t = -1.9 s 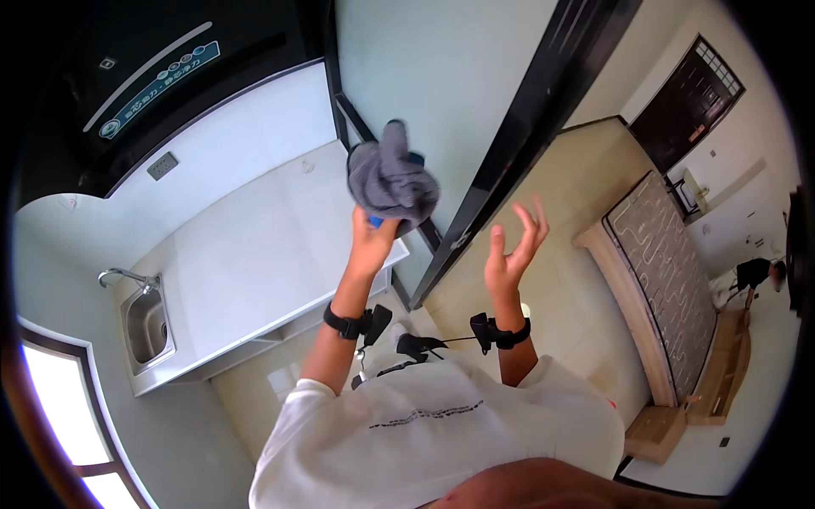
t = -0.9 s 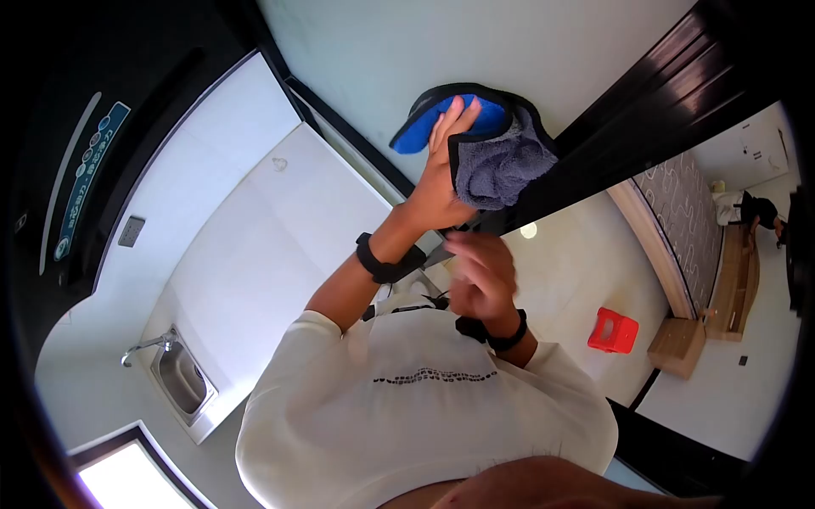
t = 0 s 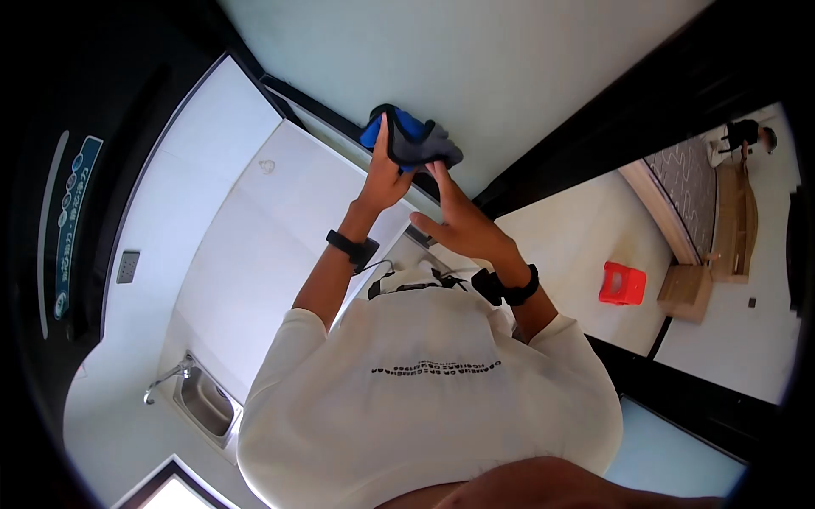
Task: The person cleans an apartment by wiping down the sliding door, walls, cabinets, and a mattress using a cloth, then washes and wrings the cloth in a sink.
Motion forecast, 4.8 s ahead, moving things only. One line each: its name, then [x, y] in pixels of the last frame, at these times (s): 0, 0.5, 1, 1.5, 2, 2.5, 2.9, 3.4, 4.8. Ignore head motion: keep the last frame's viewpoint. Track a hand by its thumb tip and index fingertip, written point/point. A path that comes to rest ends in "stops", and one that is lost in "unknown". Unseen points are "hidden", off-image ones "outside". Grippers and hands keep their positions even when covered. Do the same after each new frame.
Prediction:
grey and blue cleaning cloth: [410, 139] [445, 121] [440, 138] [417, 175] [358, 258] [332, 336] [293, 404] [263, 420] [166, 422]
left hand: [414, 159]/[419, 128] [447, 164]/[476, 150] [434, 163]/[436, 141] [410, 190]/[412, 170] [374, 279]/[353, 268] [344, 350]/[325, 338] [307, 410]/[290, 408] [261, 436]/[253, 430] [148, 405]/[144, 397]
right hand: [411, 216]/[433, 151] [436, 221]/[463, 160] [431, 223]/[452, 165] [403, 226]/[418, 177] [379, 295]/[357, 258] [343, 347]/[324, 333] [305, 403]/[285, 400] [270, 420]/[257, 413] [179, 372]/[171, 360]

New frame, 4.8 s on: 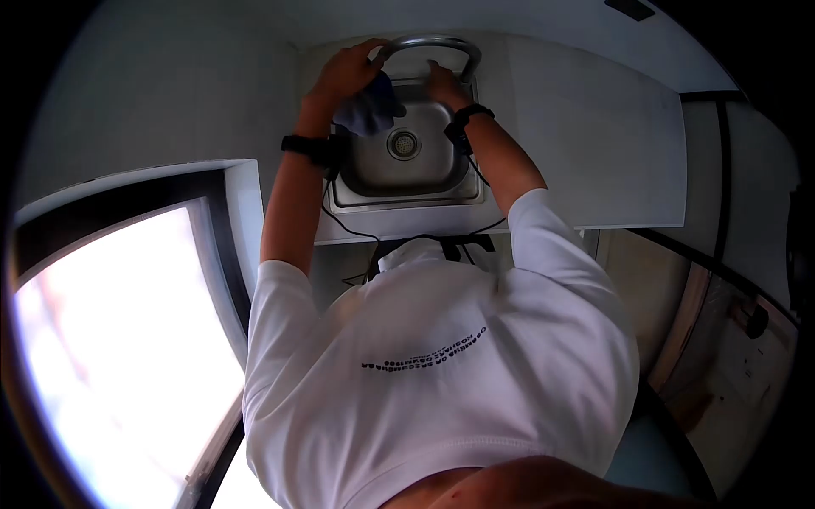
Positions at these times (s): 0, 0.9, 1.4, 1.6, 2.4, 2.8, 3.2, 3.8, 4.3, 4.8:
grey and blue cleaning cloth: [369, 106] [370, 158] [353, 159] [359, 155] [349, 158] [325, 180] [334, 212] [423, 228] [455, 218] [487, 216]
chrome gooseneck faucet: [439, 42] [455, 68] [454, 65] stops
left hand: [381, 53]/[388, 39] [349, 115]/[349, 111] [348, 130]/[341, 130] [351, 127]/[343, 127] [336, 131]/[332, 134] [302, 155]/[309, 159] [327, 201]/[324, 202] [430, 232]/[429, 217] [440, 229]/[440, 209] [492, 234]/[494, 211]
right hand: [428, 77]/[431, 56] [434, 80]/[432, 77] [440, 80]/[430, 75] [435, 78]/[426, 75] [433, 82]/[428, 79] [481, 135]/[477, 130] [514, 176]/[511, 172] [440, 227]/[433, 210] [465, 221]/[456, 198] [506, 224]/[498, 205]

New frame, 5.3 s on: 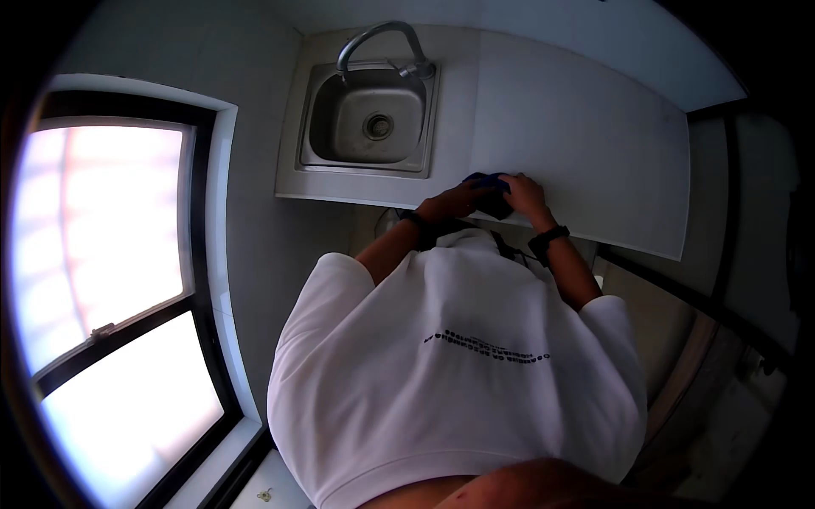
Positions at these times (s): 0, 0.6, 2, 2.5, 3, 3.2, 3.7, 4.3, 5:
grey and blue cleaning cloth: [489, 193] [458, 194] [410, 181] [479, 199] [397, 187] [422, 192] [524, 210] [432, 200] [331, 185]
left hand: [471, 207]/[494, 185] [444, 201]/[456, 181] [416, 200]/[408, 170] [460, 202]/[462, 198] [390, 199]/[384, 189] [420, 207]/[419, 201] [516, 218]/[511, 214] [419, 202]/[420, 198] [328, 196]/[325, 167]
right hand: [502, 189]/[499, 173] [473, 189]/[467, 172] [424, 204]/[410, 177] [477, 216]/[471, 184] [408, 210]/[388, 189] [438, 216]/[423, 194] [514, 229]/[518, 202] [421, 207]/[425, 181] [330, 196]/[332, 173]

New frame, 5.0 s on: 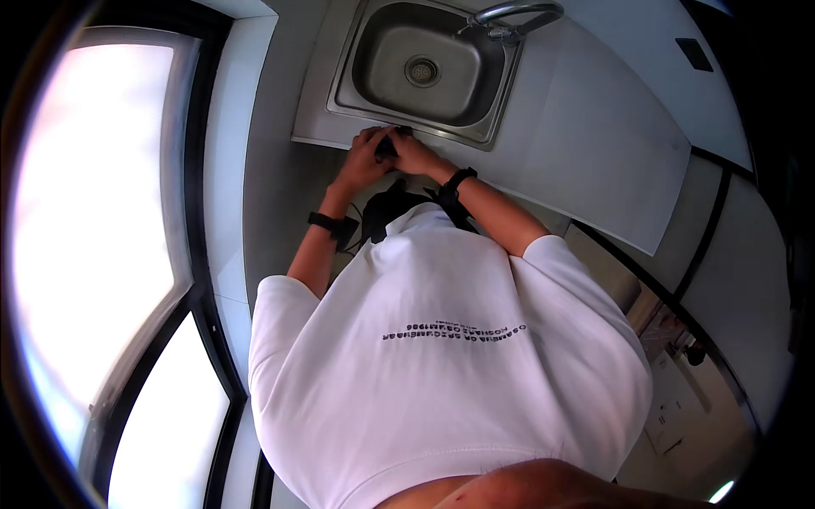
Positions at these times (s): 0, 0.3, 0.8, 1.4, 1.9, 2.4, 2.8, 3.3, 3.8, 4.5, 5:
grey and blue cleaning cloth: [391, 144] [413, 144] [415, 155] [418, 156] [369, 150] [402, 148] [388, 149] [513, 184] [583, 197] [591, 205] [605, 216]
left hand: [390, 158]/[393, 124] [422, 166]/[437, 126] [400, 163]/[411, 140] [414, 166]/[427, 143] [369, 151]/[365, 128] [409, 152]/[411, 127] [388, 165]/[391, 135] [504, 199]/[528, 176] [582, 208]/[601, 196] [580, 203]/[599, 201] [598, 219]/[614, 218]
right hand: [385, 156]/[386, 127] [425, 152]/[425, 123] [492, 39]/[498, 29] [480, 23]/[480, 22] [488, 47]/[493, 26] [448, 161]/[423, 143] [402, 169]/[386, 166] [525, 207]/[514, 193] [582, 230]/[581, 222] [583, 232]/[587, 216] [592, 252]/[607, 235]

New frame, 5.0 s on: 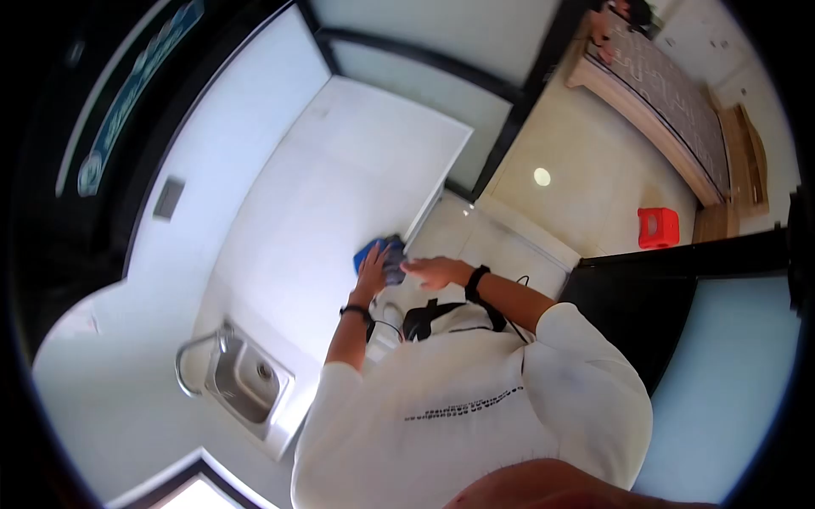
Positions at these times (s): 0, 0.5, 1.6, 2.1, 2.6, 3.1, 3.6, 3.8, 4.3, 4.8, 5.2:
grey and blue cleaning cloth: [381, 260] [402, 257] [555, 34] [547, 46] [523, 22] outside outside outside outside outside outside
left hand: [384, 269]/[387, 242] [409, 246]/[408, 239] [579, 83]/[584, 58] [590, 58]/[577, 40] [519, 21]/[512, 15] outside outside outside outside outside outside
right hand: [422, 284]/[403, 260] [503, 255]/[497, 248] [576, 55]/[559, 35] [557, 73]/[545, 63] [523, 28]/[511, 19] outside outside outside outside outside outside

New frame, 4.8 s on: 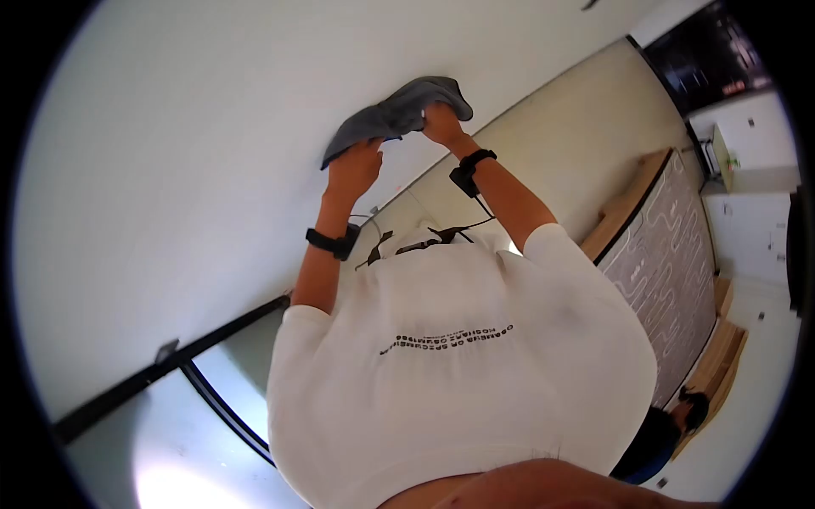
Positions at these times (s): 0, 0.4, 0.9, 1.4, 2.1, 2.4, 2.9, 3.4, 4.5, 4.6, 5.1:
grey and blue cleaning cloth: [395, 115] [406, 79] [419, 40] [507, 4] outside outside outside outside outside outside outside
left hand: [382, 153]/[381, 138] [116, 284]/[83, 225] unknown
right hand: [407, 114]/[407, 99] [407, 78]/[413, 51] [404, 49]/[427, 24] outside outside outside outside outside outside outside outside

